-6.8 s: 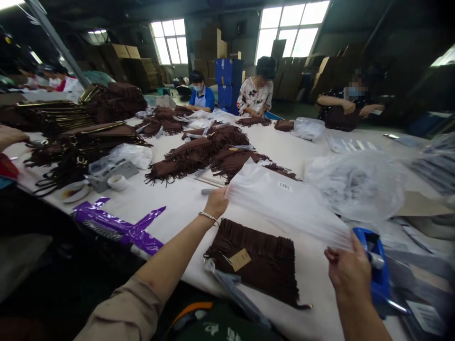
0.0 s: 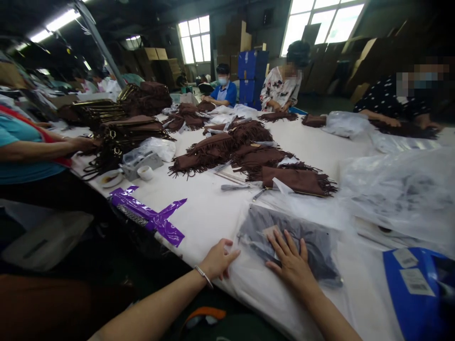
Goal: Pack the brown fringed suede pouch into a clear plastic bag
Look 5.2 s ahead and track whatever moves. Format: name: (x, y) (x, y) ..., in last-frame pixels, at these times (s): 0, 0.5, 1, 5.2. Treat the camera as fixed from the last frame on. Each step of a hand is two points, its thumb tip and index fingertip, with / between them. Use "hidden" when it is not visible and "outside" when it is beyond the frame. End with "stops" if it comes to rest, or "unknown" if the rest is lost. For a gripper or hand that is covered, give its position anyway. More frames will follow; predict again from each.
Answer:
brown fringed suede pouch: (288, 244) (290, 247) (276, 237) hidden
clear plastic bag with barcode label: (284, 258) (285, 261) (275, 248) (282, 264)
left hand: (240, 251)/(234, 249) (262, 251)/(268, 254) (321, 308)/(314, 301) (238, 282)/(255, 269)

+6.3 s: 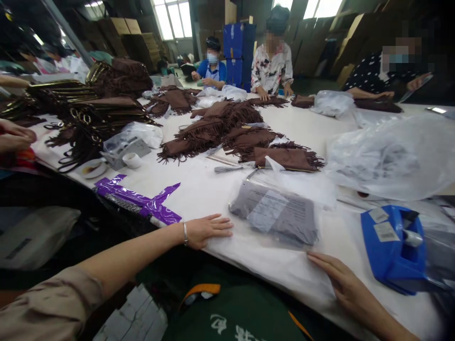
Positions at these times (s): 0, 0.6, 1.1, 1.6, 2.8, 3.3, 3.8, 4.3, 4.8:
brown fringed suede pouch: (274, 213) (274, 213) (269, 240) (272, 244) (270, 234) (270, 234) (272, 238) (266, 237) (265, 241)
clear plastic bag with barcode label: (272, 225) (274, 226) (268, 243) (271, 246) (269, 238) (269, 237) (272, 242) (266, 240) (265, 243)
piece of clear tape: hidden hidden hidden hidden (431, 277) (438, 270) hidden hidden hidden
left hand: (205, 241)/(234, 235) (219, 237)/(236, 229) (219, 219)/(218, 227) (260, 230)/(255, 218) (264, 224)/(259, 224) (264, 224)/(258, 224) (263, 227)/(257, 225) (262, 227)/(256, 225) (244, 228)/(239, 224)
right hand: (329, 277)/(309, 259) (325, 273)/(315, 260) (312, 263)/(308, 265) (314, 269)/(307, 263) outside/(433, 282) outside (342, 259)/(356, 233) (287, 230)/(282, 206) (283, 219)/(282, 218)

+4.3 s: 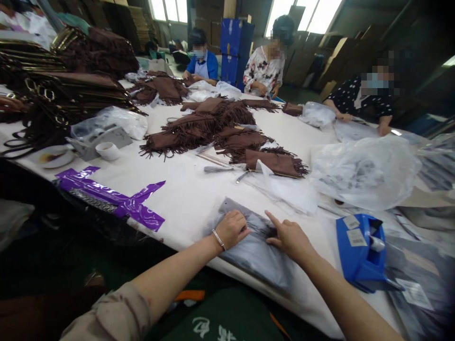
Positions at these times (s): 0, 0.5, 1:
brown fringed suede pouch: (254, 243) (254, 248) (242, 245)
clear plastic bag with barcode label: (254, 246) (254, 250) (243, 246)
left hand: (251, 233)/(245, 231) (233, 235)/(227, 229) (227, 224)/(221, 224)
right hand: (275, 236)/(271, 212) (272, 227)/(270, 225) (230, 225)/(237, 224)

